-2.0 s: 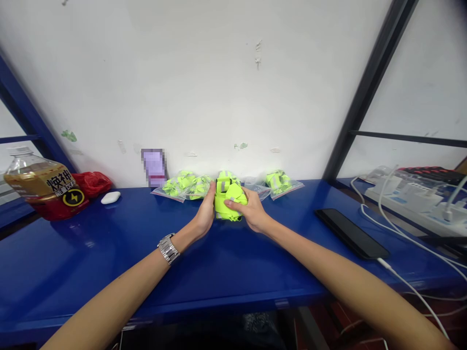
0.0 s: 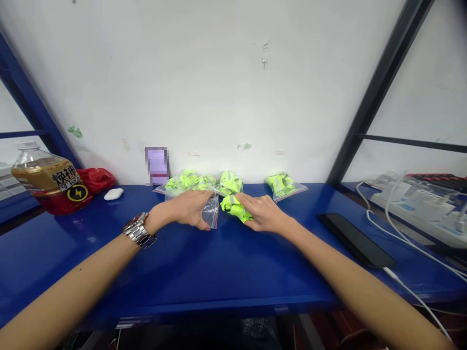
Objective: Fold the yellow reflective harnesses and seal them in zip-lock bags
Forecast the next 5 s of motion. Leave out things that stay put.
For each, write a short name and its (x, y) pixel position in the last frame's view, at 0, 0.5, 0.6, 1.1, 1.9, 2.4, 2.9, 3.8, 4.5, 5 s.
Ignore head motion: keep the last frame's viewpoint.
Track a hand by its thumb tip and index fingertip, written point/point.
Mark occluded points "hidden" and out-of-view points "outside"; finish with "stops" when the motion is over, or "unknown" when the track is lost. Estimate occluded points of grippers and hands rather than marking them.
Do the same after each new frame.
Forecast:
folded yellow reflective harness: (236, 208) (227, 215) (227, 216) (228, 220) (247, 215) (245, 227) (239, 227) (239, 210) (247, 203) (244, 207)
clear zip-lock bag: (197, 207) (196, 211) (197, 212) (198, 214) (201, 207) (202, 207) (201, 206) (217, 187) (220, 183) (207, 191)
left hand: (210, 230)/(216, 197) (223, 232)/(223, 199) (224, 233)/(225, 202) (224, 236)/(222, 189) (226, 224)/(222, 180) (230, 235)/(238, 195) (223, 230)/(243, 203) (222, 208)/(220, 215) (228, 212)/(233, 206) (227, 214)/(226, 217)
right hand: (249, 218)/(235, 200) (237, 215)/(225, 208) (235, 217)/(225, 211) (234, 226)/(224, 218) (248, 219)/(246, 211) (239, 231)/(241, 224) (230, 223)/(229, 217) (240, 197)/(237, 199) (250, 189)/(245, 190) (247, 194)/(240, 199)

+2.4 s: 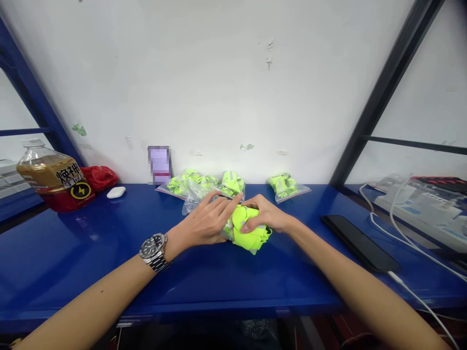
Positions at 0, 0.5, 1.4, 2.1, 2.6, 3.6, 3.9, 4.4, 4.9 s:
folded yellow reflective harness: (249, 227) (243, 227) (242, 210) (250, 203) (247, 207) (242, 207) (243, 206) (241, 210) (237, 227)
clear zip-lock bag: (206, 206) (204, 205) (220, 186) (223, 183) (211, 190) (208, 189) (207, 190) (209, 195) (204, 209)
left hand: (233, 234)/(242, 195) (226, 230)/(247, 203) (225, 207)/(223, 215) (231, 212)/(237, 206) (230, 214)/(230, 217) (226, 217)/(226, 225) (228, 221)/(227, 229) (223, 219)/(231, 193) (228, 223)/(239, 206)
right hand: (242, 231)/(245, 224) (233, 223)/(232, 217) (244, 197)/(240, 199) (254, 189)/(249, 190) (251, 194)/(244, 199) (242, 205)/(241, 197) (241, 207)/(240, 196) (240, 212)/(234, 197) (234, 229)/(231, 220)

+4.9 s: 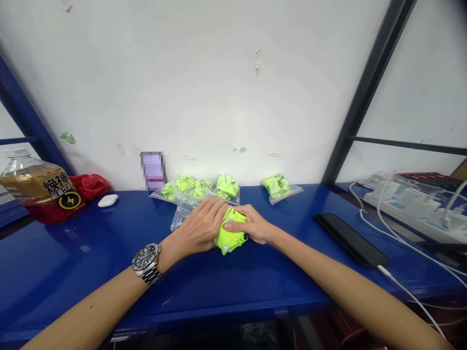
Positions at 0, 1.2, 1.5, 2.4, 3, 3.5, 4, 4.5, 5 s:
folded yellow reflective harness: (231, 230) (231, 233) (231, 228) (227, 229) (226, 224) (229, 228) (228, 223) (229, 214) (227, 215)
clear zip-lock bag: (197, 214) (198, 219) (197, 218) (199, 219) (196, 217) (196, 221) (200, 215) (206, 203) (209, 204)
left hand: (222, 227)/(232, 210) (222, 231)/(235, 208) (223, 227)/(231, 205) (221, 230)/(230, 208) (224, 227)/(226, 202) (223, 233)/(232, 207) (228, 233)/(233, 202) (220, 214)/(217, 218) (224, 222)/(223, 226)
right hand: (227, 233)/(224, 224) (222, 227)/(234, 228) (223, 223)/(225, 220) (223, 216)/(219, 218) (226, 217)/(219, 213) (226, 217)/(220, 220) (225, 208)/(217, 207) (229, 209)/(223, 208) (226, 211)/(221, 210)

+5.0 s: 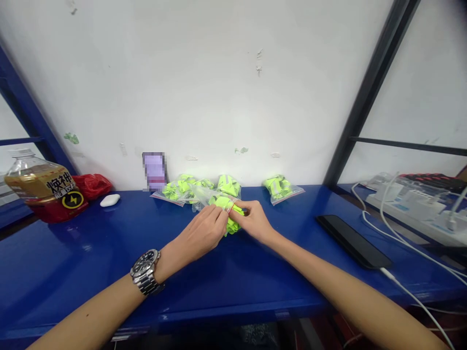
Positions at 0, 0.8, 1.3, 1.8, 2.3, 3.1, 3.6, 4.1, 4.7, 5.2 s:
folded yellow reflective harness: (228, 215) (226, 229) (223, 226) (219, 224) (216, 233) (215, 228) (212, 231) (210, 213) (222, 215) (226, 214)
clear zip-lock bag: (210, 204) (196, 225) (199, 223) (197, 221) (211, 231) (218, 228) (215, 232) (214, 212) (222, 212) (226, 210)
left hand: (226, 223)/(224, 226) (219, 240)/(233, 211) (219, 236)/(232, 206) (220, 237)/(227, 202) (230, 245)/(240, 213) (235, 252)/(227, 200) (230, 249)/(232, 220) (228, 224)/(216, 190) (216, 195)/(224, 188) (209, 186)/(206, 187)
right hand: (228, 211)/(223, 210) (224, 238)/(218, 221) (224, 234)/(218, 219) (231, 224)/(230, 196) (227, 225)/(232, 213) (227, 224)/(229, 220) (231, 230)/(240, 230) (234, 212)/(240, 206) (250, 190)/(241, 195) (251, 189)/(249, 189)

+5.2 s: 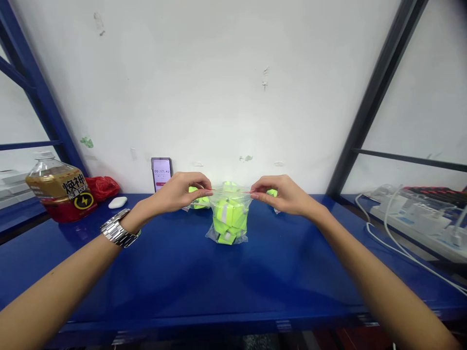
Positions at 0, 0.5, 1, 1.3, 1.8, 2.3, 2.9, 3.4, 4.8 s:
left hand: (214, 192)/(211, 193) (215, 199)/(211, 199) (214, 194)/(211, 196) (212, 194)/(211, 187) (211, 194)/(210, 182) (216, 197)/(219, 192) (216, 197)/(213, 199) (219, 200)/(218, 200) (220, 200)/(218, 202)
right hand: (253, 196)/(251, 197) (256, 198)/(257, 200) (258, 197)/(263, 192) (258, 197)/(263, 190) (259, 197)/(269, 190) (255, 201)/(254, 196) (255, 198)/(257, 200) (255, 200)/(252, 199) (250, 200)/(250, 200)

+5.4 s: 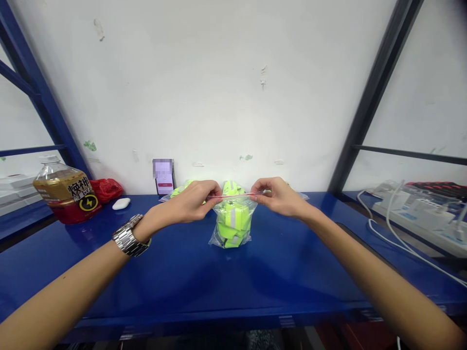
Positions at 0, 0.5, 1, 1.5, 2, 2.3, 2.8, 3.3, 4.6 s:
left hand: (221, 200)/(218, 201) (224, 201)/(221, 202) (225, 202)/(223, 204) (224, 203)/(223, 205) (229, 205)/(228, 208) (228, 205)/(227, 208) (226, 204)/(226, 207) (226, 203)/(225, 208) (234, 203)/(231, 204)
right hand: (249, 197)/(252, 198) (254, 198)/(253, 199) (240, 201)/(240, 202) (237, 202)/(237, 203) (238, 204)/(239, 207) (238, 204)/(238, 207) (242, 201)/(243, 203) (245, 201)/(244, 206) (243, 201)/(241, 203)

